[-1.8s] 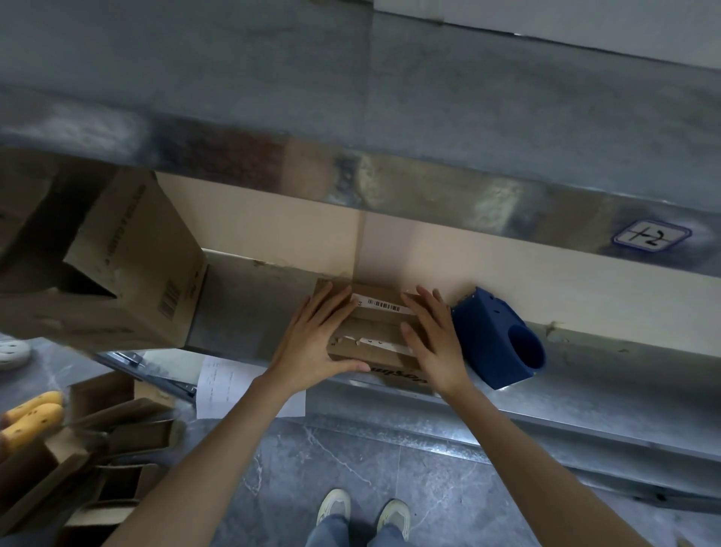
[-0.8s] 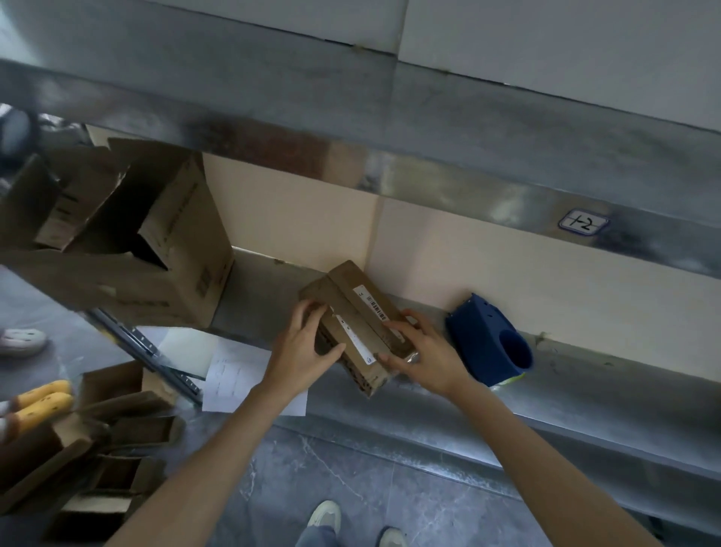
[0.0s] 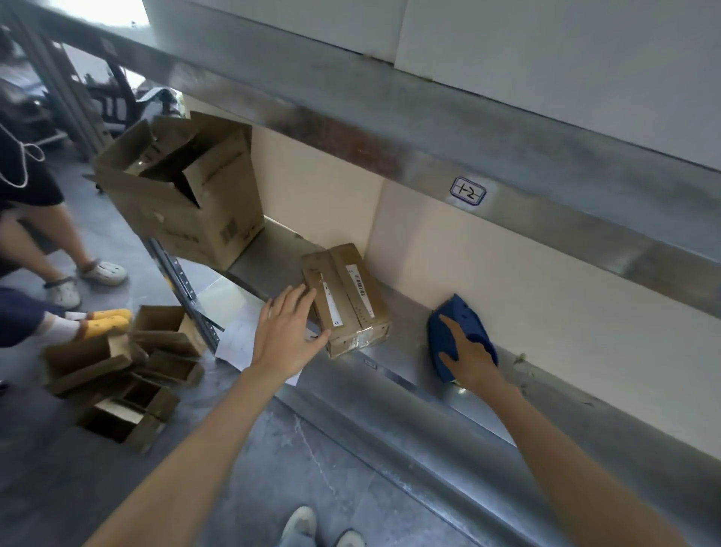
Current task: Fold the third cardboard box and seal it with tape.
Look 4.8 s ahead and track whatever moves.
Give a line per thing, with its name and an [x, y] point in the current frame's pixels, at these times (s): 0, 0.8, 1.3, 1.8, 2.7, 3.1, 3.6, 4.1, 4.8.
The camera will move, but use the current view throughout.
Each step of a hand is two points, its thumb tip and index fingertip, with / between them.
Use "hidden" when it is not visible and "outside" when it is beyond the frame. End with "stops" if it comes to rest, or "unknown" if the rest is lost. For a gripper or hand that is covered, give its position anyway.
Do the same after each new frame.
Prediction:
small brown cardboard box with white labels: [345, 299] [347, 294] [346, 292] [341, 292] [330, 289] stops
blue tape dispenser: [458, 338] [458, 338] [459, 340] [454, 334] [359, 345] [355, 361] [368, 354] [412, 351] [414, 353]
left hand: [331, 326]/[312, 288] [343, 325]/[332, 299] [355, 343]/[343, 310] [345, 342]/[338, 306] [314, 323]/[339, 299] [320, 338]/[339, 323] [323, 328]/[339, 319] [308, 332]/[317, 315] [313, 339]/[328, 322]
right hand: [440, 350]/[443, 314] [445, 355]/[446, 311] [450, 353]/[448, 312] [447, 342]/[444, 301] [355, 361]/[336, 322] [347, 373]/[329, 335] [362, 366]/[342, 328] [405, 358]/[382, 323] [407, 359]/[385, 327]

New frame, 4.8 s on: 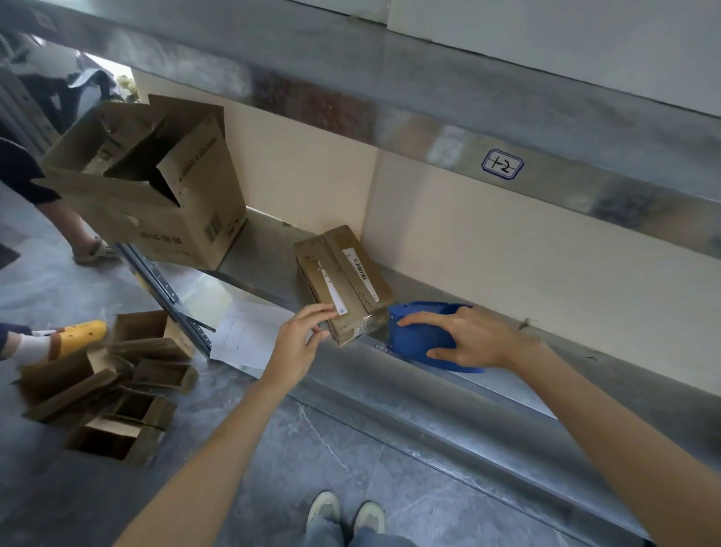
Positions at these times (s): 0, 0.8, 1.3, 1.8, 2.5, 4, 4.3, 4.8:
small brown cardboard box with white labels: [344, 283] [340, 279] [341, 280] [341, 279] [330, 279] stops
blue tape dispenser: [434, 335] [425, 334] [423, 338] [425, 336] [406, 332] [413, 312] stops
left hand: [323, 333]/[337, 313] [329, 323]/[333, 317] [336, 342]/[334, 309] [344, 344]/[335, 308] [322, 339]/[317, 306] [310, 341]/[308, 308] [313, 341]/[311, 307] [317, 339]/[312, 306]
right hand: [426, 341]/[400, 312] [420, 343]/[397, 309] [420, 346]/[397, 314] [421, 353]/[395, 311] [400, 345]/[371, 310] [398, 324]/[377, 291] [399, 325]/[379, 292] [402, 320]/[397, 282]

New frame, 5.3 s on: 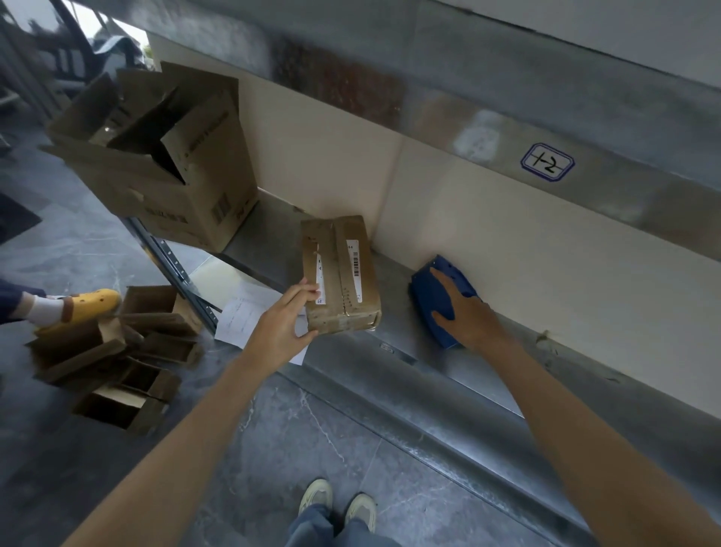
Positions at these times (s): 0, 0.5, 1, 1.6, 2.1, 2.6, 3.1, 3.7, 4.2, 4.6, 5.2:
small brown cardboard box with white labels: [340, 274] [340, 274] [338, 273] [337, 272] [337, 273] [339, 275] [339, 274] [339, 273] [339, 272] [335, 279] [324, 276]
left hand: [321, 334]/[318, 297] [332, 327]/[322, 281] [326, 324]/[320, 283] [322, 310]/[321, 290] [310, 309]/[320, 287] [309, 310]/[320, 288] [306, 313]/[320, 287] [325, 309]/[322, 287] [335, 320]/[321, 286] [288, 307]/[290, 289] [291, 304]/[285, 254]
right hand: [431, 311]/[434, 266] [374, 321]/[370, 274] [361, 316]/[357, 283] [354, 299]/[356, 289] [368, 298]/[355, 287] [375, 300]/[356, 286] [379, 304]/[356, 286] [359, 306]/[357, 287] [347, 318]/[355, 288] [339, 339]/[330, 295] [328, 313]/[332, 265]

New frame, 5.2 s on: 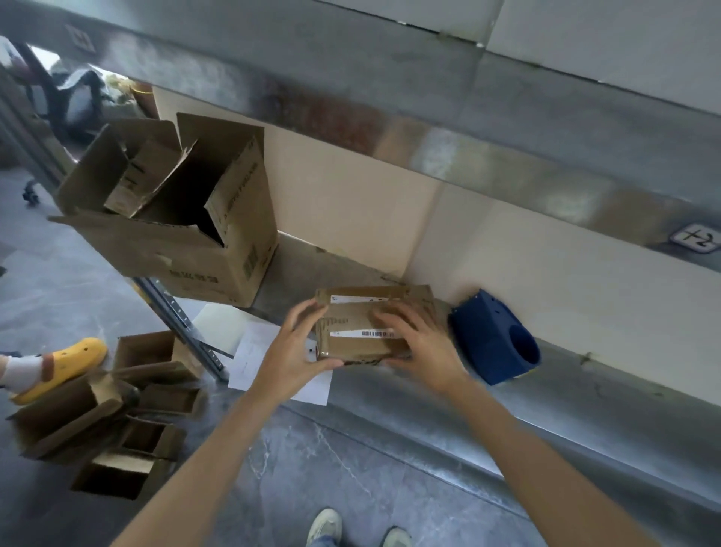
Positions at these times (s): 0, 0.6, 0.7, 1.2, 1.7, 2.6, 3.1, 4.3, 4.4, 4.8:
small brown cardboard box with white labels: [372, 325] [366, 307] [368, 305] [368, 301] [375, 301] [409, 319] [423, 324] [416, 325] stops
blue tape dispenser: [493, 337] [493, 337] [493, 337] [493, 337] [493, 337] [489, 336] [497, 334] [464, 348] [461, 360] [457, 381]
left hand: [343, 360]/[328, 306] [330, 335]/[323, 286] [343, 330]/[327, 276] [352, 322]/[330, 271] [348, 312]/[342, 277] [384, 329]/[358, 296] [413, 357]/[385, 323] [393, 336]/[394, 306] [391, 338]/[400, 310] [392, 361]/[409, 353]
right hand: [380, 363]/[378, 312] [404, 357]/[410, 302] [395, 351]/[405, 291] [381, 345]/[391, 294] [409, 335]/[413, 301] [480, 340]/[486, 298] [489, 341]/[488, 292] [458, 359]/[438, 325] [457, 372]/[433, 338] [458, 398]/[431, 365]

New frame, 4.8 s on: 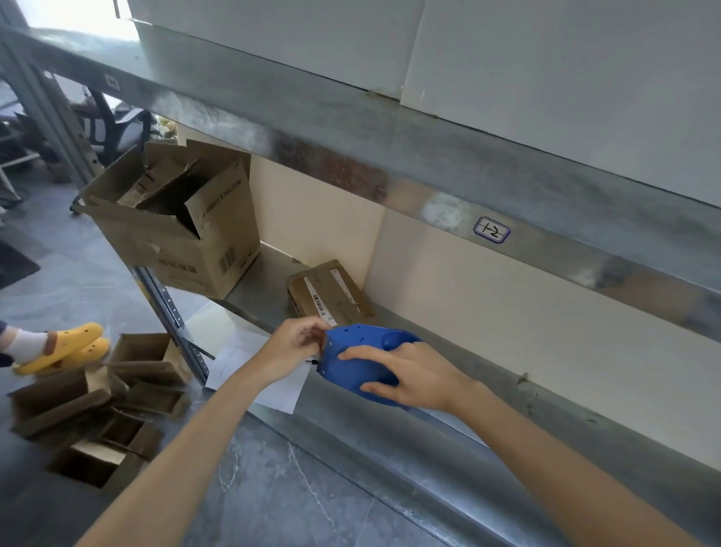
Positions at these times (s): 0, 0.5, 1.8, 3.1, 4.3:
blue tape dispenser: [368, 363] [398, 356] [407, 370] [402, 364] [374, 349]
left hand: [322, 347]/[336, 339] [311, 332]/[316, 327] [322, 358]/[330, 342] [340, 375]/[335, 331] [320, 364]/[316, 330]
right hand: [363, 375]/[343, 344] [392, 370]/[370, 335] [403, 380]/[381, 350] [396, 381]/[379, 345] [374, 365]/[348, 331]

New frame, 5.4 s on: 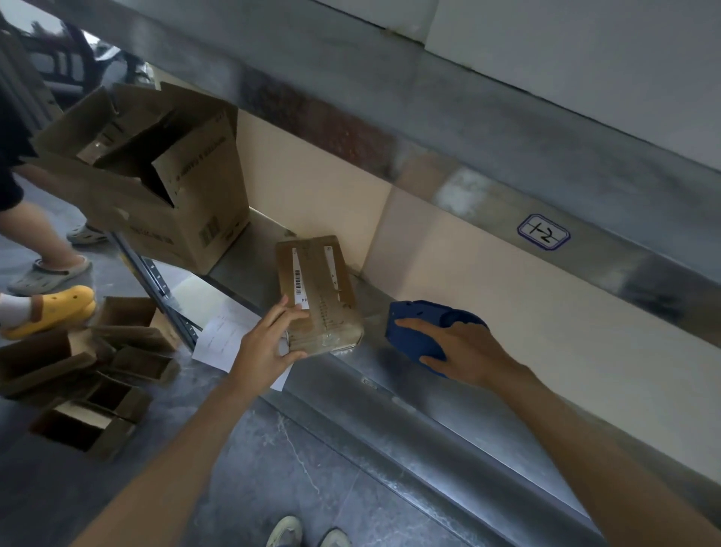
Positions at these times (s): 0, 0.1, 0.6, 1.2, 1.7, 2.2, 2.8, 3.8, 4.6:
blue tape dispenser: [433, 335] [424, 336] [443, 348] [413, 330] [396, 316] [421, 329] [428, 323] stops
left hand: [310, 357]/[307, 316] [309, 357]/[306, 317] [310, 357]/[306, 316] [308, 356]/[306, 316] [307, 356]/[305, 316] [307, 358]/[305, 314] [312, 348]/[304, 310] [311, 333]/[305, 314] [288, 334]/[302, 310]
right hand: [421, 350]/[403, 310] [408, 349]/[392, 310] [436, 360]/[418, 317] [402, 342]/[389, 303] [377, 326]/[377, 286] [408, 339]/[415, 293] [345, 349]/[339, 302] [332, 327]/[337, 308] [358, 320]/[341, 309]

